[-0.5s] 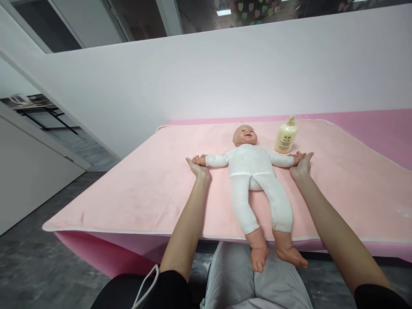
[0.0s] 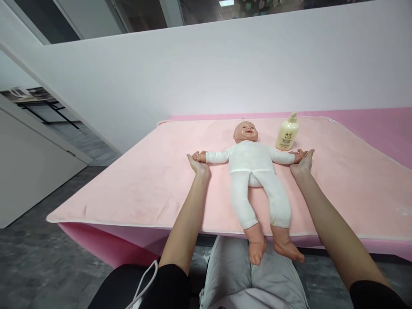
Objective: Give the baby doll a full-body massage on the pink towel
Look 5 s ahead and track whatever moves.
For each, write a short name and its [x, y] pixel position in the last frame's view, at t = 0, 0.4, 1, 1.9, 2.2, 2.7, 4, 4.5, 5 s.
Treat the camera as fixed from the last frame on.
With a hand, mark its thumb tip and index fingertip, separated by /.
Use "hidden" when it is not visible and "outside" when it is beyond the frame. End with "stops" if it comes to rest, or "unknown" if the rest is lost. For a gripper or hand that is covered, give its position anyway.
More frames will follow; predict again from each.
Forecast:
left hand: [189, 154]/[197, 153] [187, 157]/[197, 151] [189, 157]/[199, 150] [199, 149]/[200, 152] [193, 150]/[200, 150] [210, 147]/[207, 148] [196, 152]/[192, 151] [188, 156]/[193, 150] [191, 154]/[196, 150]

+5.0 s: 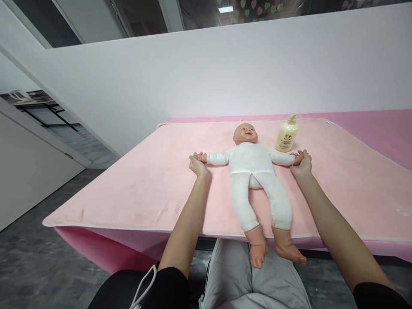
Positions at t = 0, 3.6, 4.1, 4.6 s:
baby doll with white cloth body: [250, 161] [359, 209] [355, 180] [261, 176]
left hand: [191, 156]/[196, 152] [314, 191]/[308, 159] [320, 156]/[342, 157] unknown

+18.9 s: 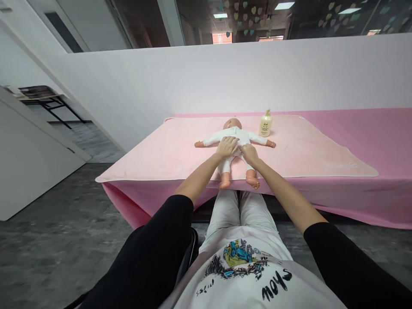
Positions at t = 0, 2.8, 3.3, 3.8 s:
left hand: [238, 144]/[238, 140] [232, 146]/[234, 144] [226, 137]/[229, 134] [228, 123]/[228, 112]

